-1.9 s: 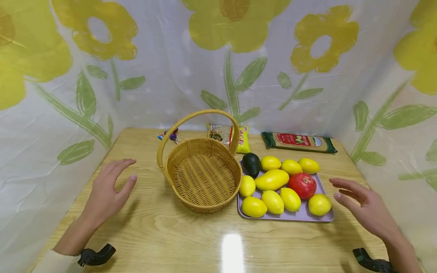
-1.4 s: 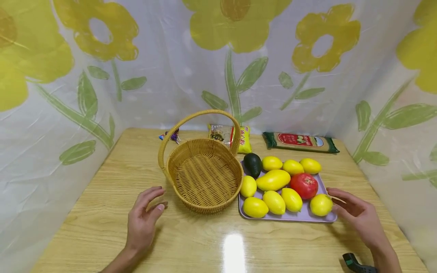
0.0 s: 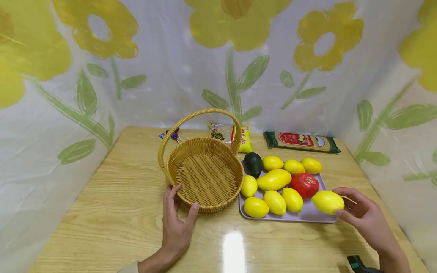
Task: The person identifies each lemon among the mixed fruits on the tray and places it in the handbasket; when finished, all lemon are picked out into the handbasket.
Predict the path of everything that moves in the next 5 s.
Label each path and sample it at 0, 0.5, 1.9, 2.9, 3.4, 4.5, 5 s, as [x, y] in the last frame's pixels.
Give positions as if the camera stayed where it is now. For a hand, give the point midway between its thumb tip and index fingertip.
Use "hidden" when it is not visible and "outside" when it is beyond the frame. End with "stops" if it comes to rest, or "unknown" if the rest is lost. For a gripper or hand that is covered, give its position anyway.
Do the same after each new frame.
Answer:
yellow lemon: [328, 202] [241, 184] [204, 194] stops
yellow lemon: [311, 165] [311, 165] [311, 166] [258, 168] [201, 161] stops
right hand: [323, 198] [236, 181] [303, 164] [253, 166] [220, 188] [293, 162] [289, 163]

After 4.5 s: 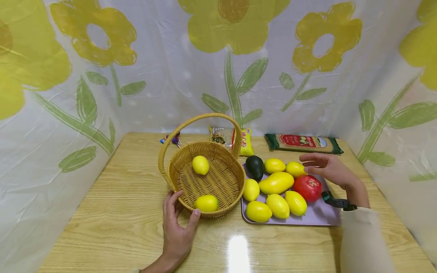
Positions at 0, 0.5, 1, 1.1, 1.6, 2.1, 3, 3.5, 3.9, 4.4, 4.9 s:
yellow lemon: [295, 169] [295, 169] [297, 158] [292, 158] [242, 184] [208, 203] stops
yellow lemon: [274, 165] [274, 165] [274, 165] [274, 165] [274, 165] [274, 165] [274, 165] [276, 161] [263, 162] [220, 197] [222, 165]
right hand: [295, 164] [291, 165] [292, 155] [288, 155] [236, 180] [230, 184] [267, 163] [269, 159] [259, 160] [214, 193] [250, 190]

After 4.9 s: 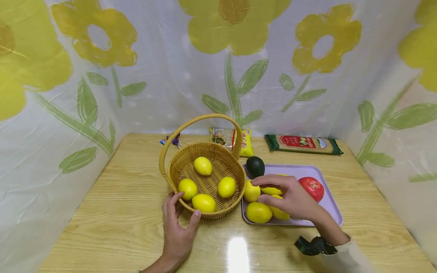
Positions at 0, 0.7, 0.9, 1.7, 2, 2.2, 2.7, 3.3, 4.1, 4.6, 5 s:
yellow lemon: [295, 203] [294, 201] [293, 202] [291, 200] [271, 197] [251, 193] [219, 198] [207, 205] stops
right hand: [250, 190] [291, 202] [285, 205] [286, 199] [266, 194] [247, 192] [210, 196] [247, 191] [274, 205] stops

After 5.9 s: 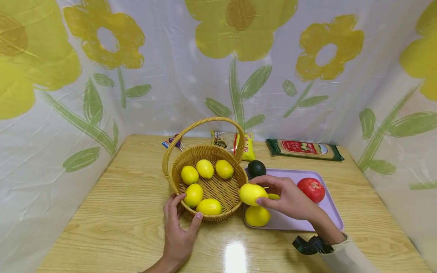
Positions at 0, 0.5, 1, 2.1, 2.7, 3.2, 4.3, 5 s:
yellow lemon: [253, 195] [229, 198] [220, 199] stops
yellow lemon: [257, 216] [257, 216] [257, 216] [257, 216] [257, 216] [256, 191] [229, 188] [229, 188]
yellow lemon: [253, 194] [253, 194] [253, 194] [253, 194] [253, 194] hidden [253, 195] [253, 216]
right hand: [248, 191] [221, 193] [205, 199] [274, 208] [255, 213] [254, 190] [246, 192] [248, 214]

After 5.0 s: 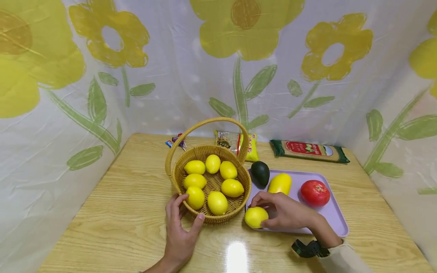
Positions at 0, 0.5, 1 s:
yellow lemon: [256, 218] [234, 186] [212, 181]
right hand: [251, 216] [228, 184] [231, 181]

